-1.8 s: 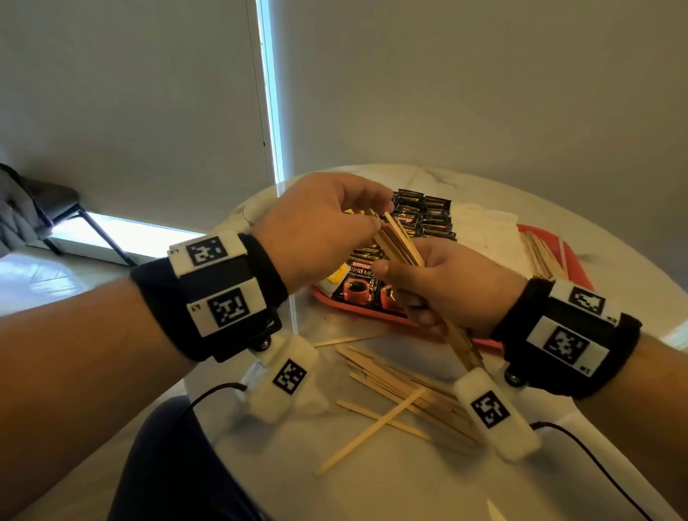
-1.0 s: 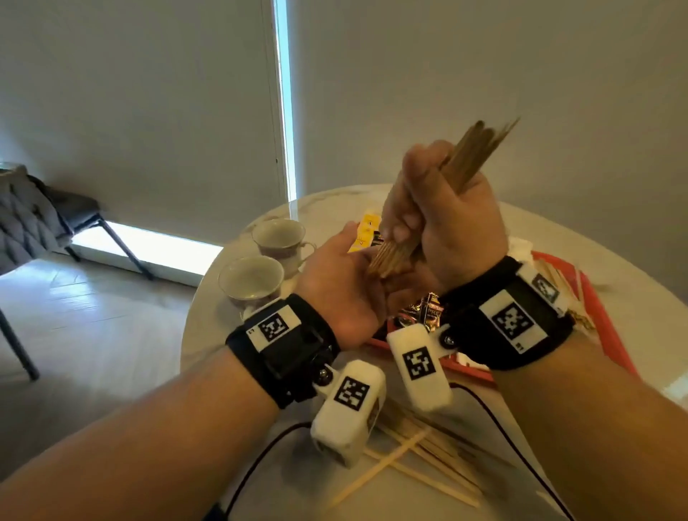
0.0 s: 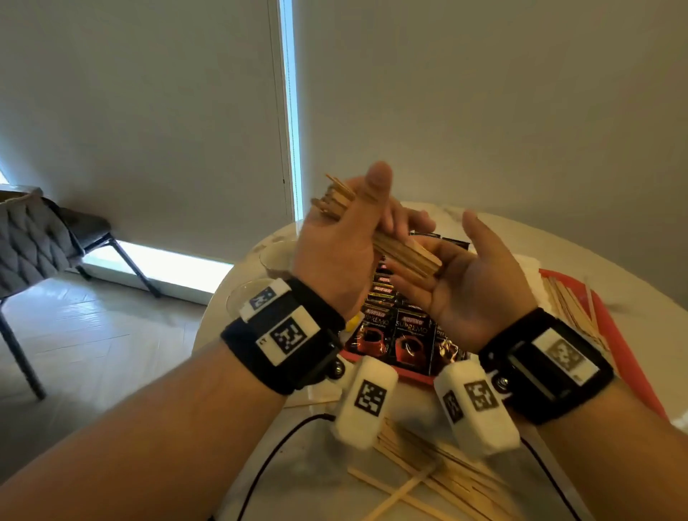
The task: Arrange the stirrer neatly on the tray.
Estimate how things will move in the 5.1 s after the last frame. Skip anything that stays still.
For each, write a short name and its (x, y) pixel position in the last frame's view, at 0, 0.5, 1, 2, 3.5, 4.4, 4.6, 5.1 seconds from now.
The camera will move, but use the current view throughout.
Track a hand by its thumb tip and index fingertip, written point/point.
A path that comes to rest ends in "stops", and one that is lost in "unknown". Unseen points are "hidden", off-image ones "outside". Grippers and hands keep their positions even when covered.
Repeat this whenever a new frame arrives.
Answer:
bundle of wooden stirrers: (378, 231) (395, 250) (410, 259) (415, 264) (619, 384) stops
left hand: (388, 167)/(394, 228) (448, 227)/(449, 253) (421, 234)/(426, 225) (409, 178)/(414, 227) (584, 368)/(576, 357) (626, 407)/(596, 361) (618, 402)/(594, 362) (614, 366)/(592, 361)
right hand: (463, 212)/(405, 243) (411, 233)/(408, 249) (422, 234)/(443, 249) (416, 250)/(441, 268) (587, 347)/(609, 361) (617, 367)/(621, 368) (606, 376)/(601, 360) (595, 336)/(588, 328)

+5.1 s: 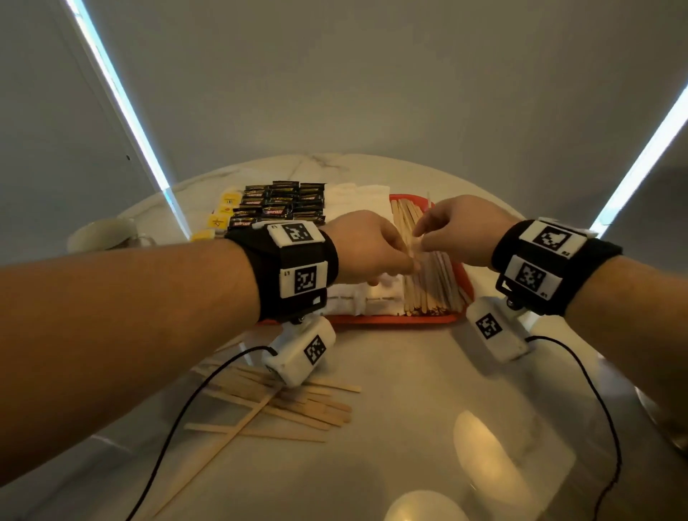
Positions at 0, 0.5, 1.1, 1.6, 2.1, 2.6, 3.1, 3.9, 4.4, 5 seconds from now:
bundle of wooden stirrers: (274, 401) (274, 401) (244, 399) (217, 388) (197, 387) (183, 344) (216, 273) (283, 96) (248, 114) (237, 135)
left hand: (419, 259)/(408, 261) (197, 479)/(198, 385) (205, 470)/(203, 376) (200, 408)/(199, 379) (148, 421)/(161, 371) (132, 369)/(151, 326) (134, 215)/(138, 167) (222, 148)/(290, 186) (211, 158)/(266, 194) (169, 138)/(251, 164)
right hand: (416, 239)/(411, 234) (237, 385)/(220, 330) (268, 432)/(256, 372) (222, 402)/(214, 375) (212, 389)/(215, 378) (207, 353)/(190, 352) (147, 266)/(178, 283) (250, 36)/(270, 105) (189, 81)/(217, 138) (177, 123)/(218, 170)

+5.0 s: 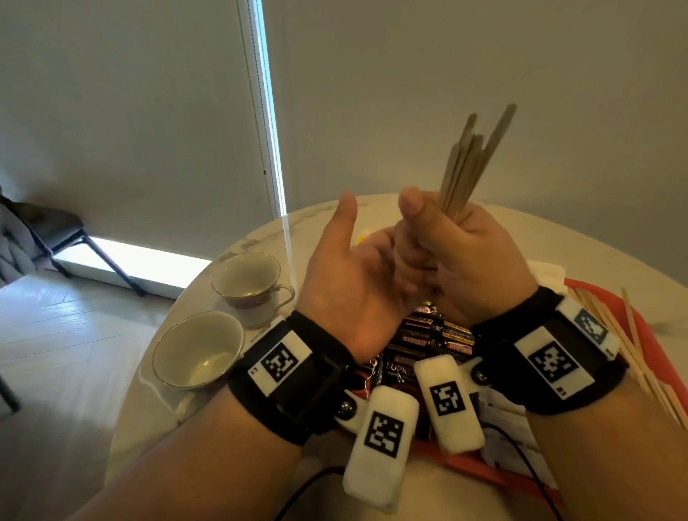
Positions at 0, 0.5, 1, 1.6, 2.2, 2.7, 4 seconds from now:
bundle of wooden stirrers: (451, 209) (418, 226) (433, 205) (460, 216) (481, 250) (612, 285) (617, 337)
left hand: (358, 196)/(431, 232) (425, 146)/(423, 231) (446, 114)/(463, 201) (480, 166)/(475, 135) (402, 91)/(468, 160) (548, 143)/(581, 173) (602, 332)/(582, 314)
right hand: (399, 194)/(417, 252) (406, 283)/(395, 269) (463, 185)/(441, 218) (467, 187)/(465, 229) (483, 220)/(455, 235) (593, 276)/(605, 271) (621, 326)/(608, 311)

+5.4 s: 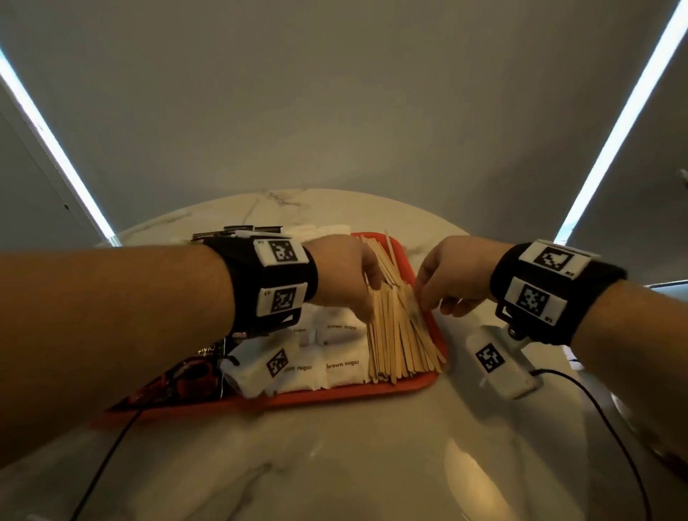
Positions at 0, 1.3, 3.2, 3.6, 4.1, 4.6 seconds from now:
red tray of sachets and stirrers: (285, 320) (278, 310) (206, 249) (199, 246) stops
left hand: (376, 314)/(377, 287) (277, 409)/(278, 394) (173, 286)/(170, 290) outside outside outside
right hand: (418, 300)/(419, 295) (423, 317)/(419, 312) (311, 242)/(316, 238) (182, 265)/(176, 263) (12, 321)/(22, 325) (37, 329)/(50, 339)

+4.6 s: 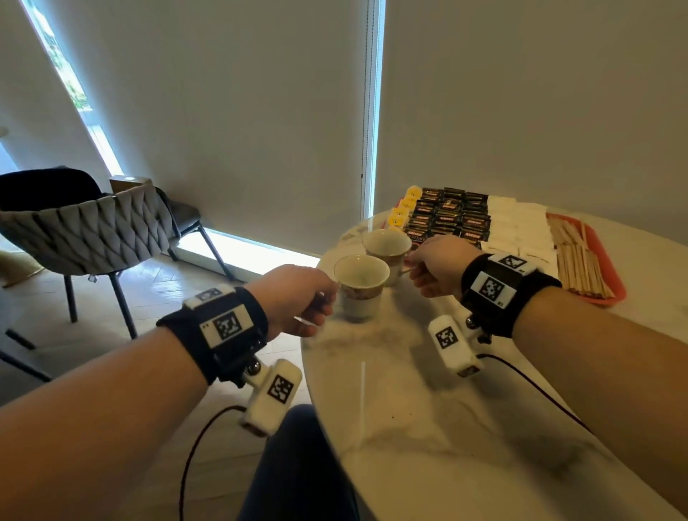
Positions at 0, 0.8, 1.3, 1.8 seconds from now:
white patterned teacup: (360, 284) outside (665, 260) (643, 240)
white patterned teacup: (386, 251) outside outside outside
left hand: (333, 291)/(334, 301) (687, 299)/outside unknown
right hand: (412, 259)/(407, 268) outside outside outside

